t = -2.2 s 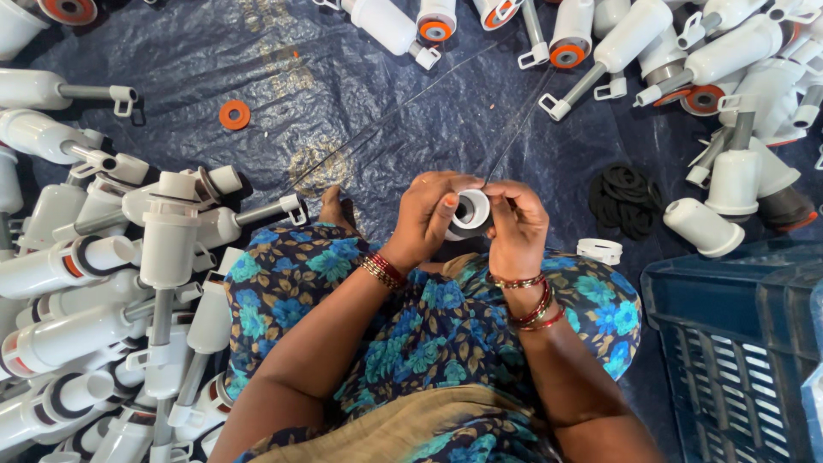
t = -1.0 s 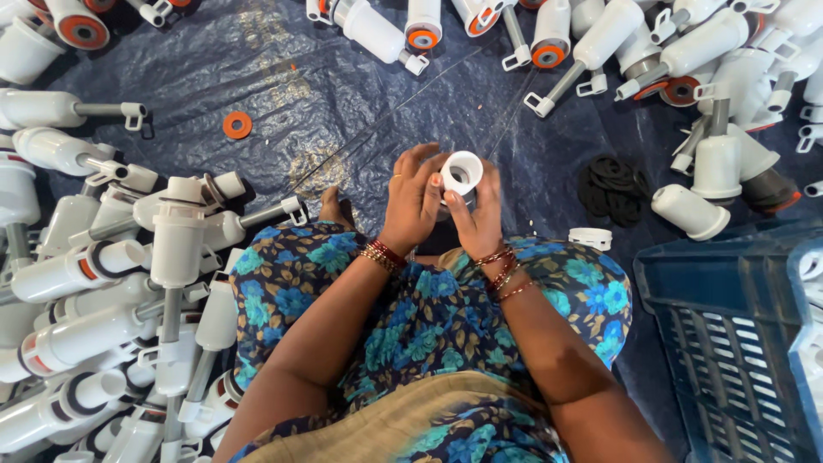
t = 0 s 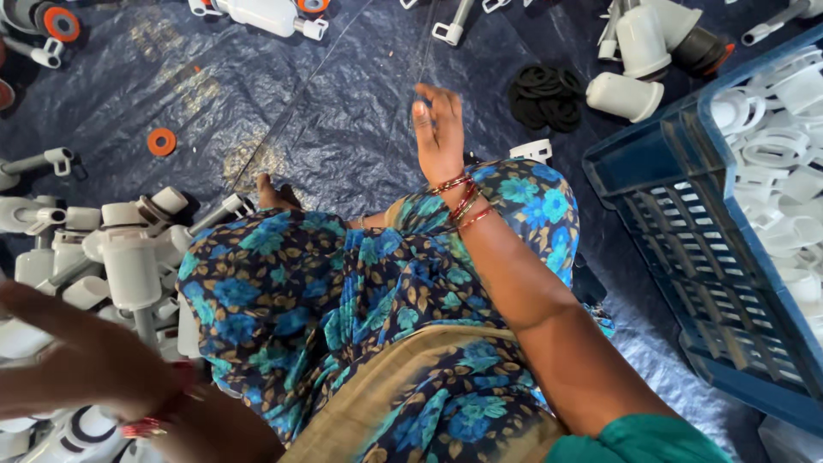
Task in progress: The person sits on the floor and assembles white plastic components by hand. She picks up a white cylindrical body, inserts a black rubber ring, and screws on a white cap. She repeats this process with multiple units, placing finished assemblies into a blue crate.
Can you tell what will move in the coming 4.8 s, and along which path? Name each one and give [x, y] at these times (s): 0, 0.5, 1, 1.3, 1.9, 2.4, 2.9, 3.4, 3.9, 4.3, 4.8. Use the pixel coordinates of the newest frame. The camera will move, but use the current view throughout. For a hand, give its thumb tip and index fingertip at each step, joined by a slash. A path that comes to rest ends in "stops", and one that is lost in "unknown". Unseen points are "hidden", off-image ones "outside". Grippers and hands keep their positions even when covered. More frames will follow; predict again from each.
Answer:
white valve body with grey stem and orange seal: [459, 13] [459, 13] [459, 13] [459, 13] outside [354, 91] [356, 130] [356, 116] [323, 109] [313, 112] [315, 110]
white slotted cap: [531, 152] [531, 152] [531, 152] [531, 152] [531, 152] [531, 152] [531, 152] [531, 152] [543, 156] [550, 158] outside
left hand: [38, 304]/outside [495, 460]/[539, 406] [517, 410]/[561, 369] [421, 247]/[447, 208] [380, 176]/[384, 157] [338, 145]/[290, 103] [368, 163]/[337, 120] [340, 138]/[338, 136] [334, 146]/[332, 142] [341, 143]/[344, 142] [341, 138]/[344, 126]
right hand: [416, 106]/[418, 87] [412, 112]/[416, 106] [409, 79]/[421, 74] [421, 69]/[436, 30] [472, 41]/[484, 38] [451, 119]/[446, 95] [443, 113]/[439, 105] [450, 87]/[452, 73] [478, 103]/[494, 88] [556, 169]/[550, 150] [150, 138]/[61, 62]

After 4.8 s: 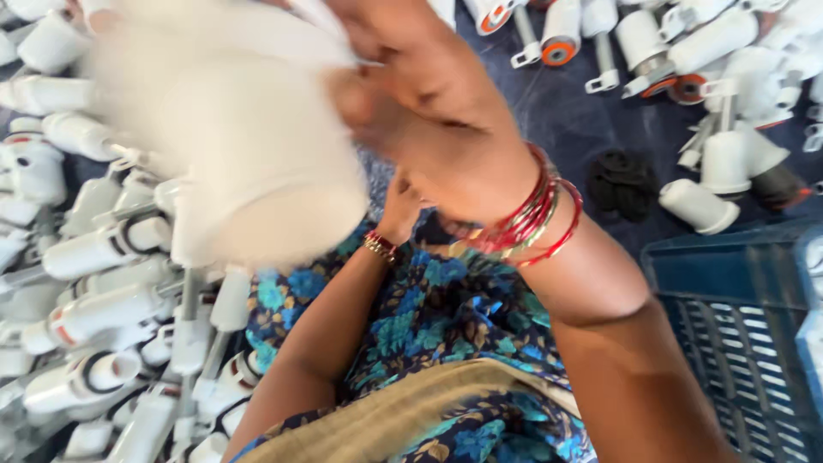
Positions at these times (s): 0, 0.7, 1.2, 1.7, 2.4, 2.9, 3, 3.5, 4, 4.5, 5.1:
white valve body with grey stem and orange seal: [469, 134] [464, 127] [475, 120] [480, 128] [474, 125] [470, 131] [468, 132] [470, 127] [476, 132] [477, 128] [485, 127]
white slotted cap: [244, 135] [485, 193] [478, 196] [474, 197] [469, 204] [463, 217] [463, 217] [464, 203] [464, 218] [464, 191] [455, 190]
left hand: [430, 166]/[432, 156] [452, 182]/[461, 172] [463, 191]/[467, 174] [458, 191]/[461, 173] [461, 196]/[455, 174] [456, 204]/[458, 186] [457, 204]/[458, 186] [460, 194]/[453, 176] [458, 204]/[456, 188] [473, 217]/[449, 166] [470, 212]/[447, 161]
right hand: [363, 146]/[334, 66] [510, 186]/[494, 175] [497, 186]/[491, 172] [489, 189]/[488, 175] [478, 195]/[481, 180] [461, 209]/[468, 189] [462, 208]/[468, 189] [476, 193]/[480, 181] [465, 206]/[468, 190] [481, 188]/[482, 175] [471, 195]/[469, 185]

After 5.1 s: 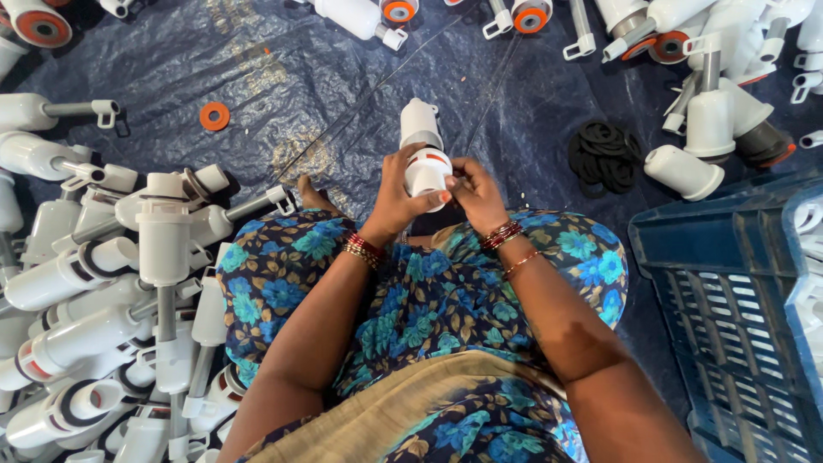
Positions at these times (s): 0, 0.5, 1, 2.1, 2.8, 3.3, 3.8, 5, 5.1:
white valve body with grey stem and orange seal: [420, 127] [451, 166] [456, 159] [425, 170] [428, 181] [420, 173] [443, 256] [495, 430] outside
white slotted cap: [428, 176] [386, 156] [395, 155] [372, 155] [379, 157] [363, 138] [394, 194] outside outside
left hand: [446, 198]/[419, 145] [345, 141]/[385, 123] [351, 138]/[396, 128] [386, 145]/[387, 133] [400, 155]/[401, 135] [398, 151]/[393, 113] [417, 231]/[405, 146] outside/[457, 417] outside
right hand: [449, 178]/[446, 167] [461, 168]/[525, 110] [763, 166]/[699, 93] [428, 197]/[434, 146] [428, 204]/[431, 152] [403, 193]/[411, 135] [403, 289]/[426, 186] [445, 375]/[504, 317] [461, 458]/[444, 352]

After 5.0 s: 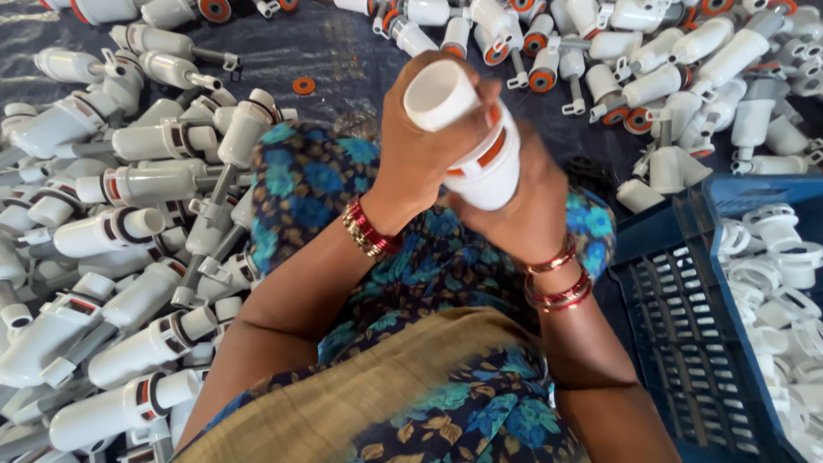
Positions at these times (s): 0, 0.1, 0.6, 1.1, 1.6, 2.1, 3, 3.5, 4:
white valve body with grey stem and orange seal: [489, 177] [484, 201] [475, 192] [441, 171] [427, 134] [435, 163] [430, 164] [429, 176] [421, 175]
white slotted cap: [450, 109] [451, 127] [449, 142] [409, 133] [398, 97] [424, 123] [408, 137] [409, 138] [398, 152]
left hand: [493, 122]/[480, 83] [488, 158]/[486, 118] [477, 144]/[478, 112] [434, 116]/[425, 92] [418, 75]/[405, 60] [444, 113]/[441, 91] [426, 118]/[420, 105] [431, 124]/[426, 107] [428, 129]/[420, 109]
right hand: [454, 194]/[505, 120] [455, 241]/[461, 151] [463, 204]/[464, 118] [427, 186]/[424, 117] [413, 144]/[429, 94] [414, 168]/[431, 129] [409, 162]/[431, 126] [415, 187]/[412, 141] [403, 164]/[421, 125]

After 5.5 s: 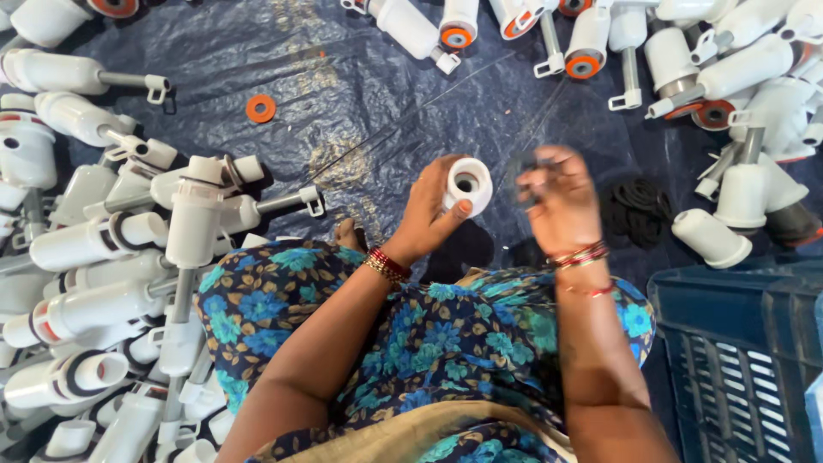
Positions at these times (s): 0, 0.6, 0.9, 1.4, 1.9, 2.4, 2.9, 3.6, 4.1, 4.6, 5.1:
white valve body with grey stem and orange seal: [468, 198] [474, 212] [473, 204] [447, 199] [237, 172] outside hidden hidden hidden hidden hidden
white slotted cap: [468, 184] [476, 194] [477, 181] [445, 186] [247, 160] outside hidden hidden hidden hidden hidden
black rubber ring: [530, 177] [475, 192] [474, 196] [446, 192] hidden hidden hidden hidden hidden hidden hidden
white valve body with grey stem and orange seal: [406, 26] [406, 26] [406, 26] [406, 26] [406, 26] [388, 34] [461, 153] [460, 199] [470, 197] [463, 199] [470, 199]
left hand: [471, 203]/[466, 163] [468, 199]/[477, 161] [464, 191]/[470, 154] [470, 206]/[448, 165] [353, 159]/[305, 124] [414, 164]/[389, 134] [420, 157]/[373, 110] [419, 193]/[388, 178] [412, 188]/[387, 192] [395, 187]/[377, 191] [407, 188]/[386, 186]
right hand: [537, 178]/[546, 160] [489, 201]/[476, 166] [491, 196]/[475, 164] [493, 200]/[493, 158] [457, 138]/[465, 125] [438, 104]/[440, 96] [520, 203]/[513, 178] [736, 277]/[770, 263] [746, 366]/[785, 350] [751, 380]/[767, 358] [768, 391]/[757, 360]

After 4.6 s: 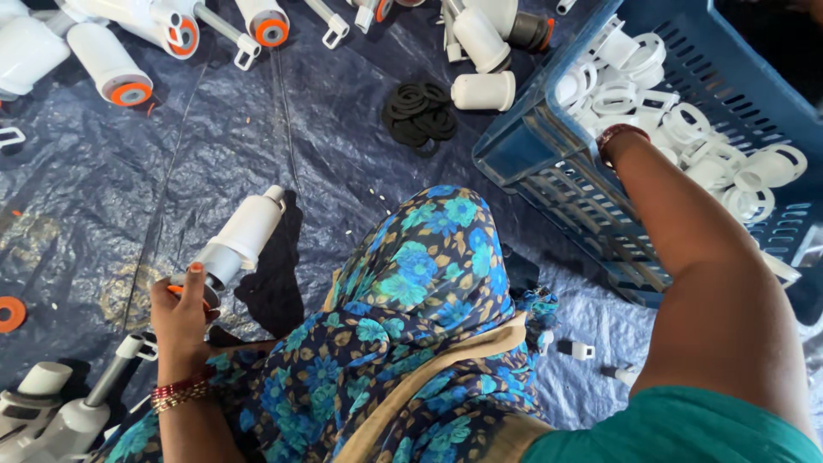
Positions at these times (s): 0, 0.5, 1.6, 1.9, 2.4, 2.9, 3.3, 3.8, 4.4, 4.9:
bunch of white slotted caps: hidden [613, 132] [380, 153] [385, 160] stops
white slotted cap: hidden hidden hidden hidden hidden hidden [676, 147] [337, 195] stops
left hand: [197, 267]/[189, 280] [204, 260]/[191, 270] [218, 258]/[209, 269] [216, 262]/[205, 269] [189, 274]/[188, 285] [191, 274]/[189, 284] [205, 272]/[200, 277] [218, 262]/[207, 270] [208, 265]/[199, 269] [212, 267]/[203, 272]
right hand: [593, 160]/[594, 134] [604, 161]/[584, 145] [383, 174]/[387, 144] [602, 80]/[621, 61] [695, 214]/[720, 226] [671, 200]/[681, 196] [704, 144]/[696, 134] [311, 203]/[299, 203] [625, 133]/[651, 113] [627, 161]/[655, 143]

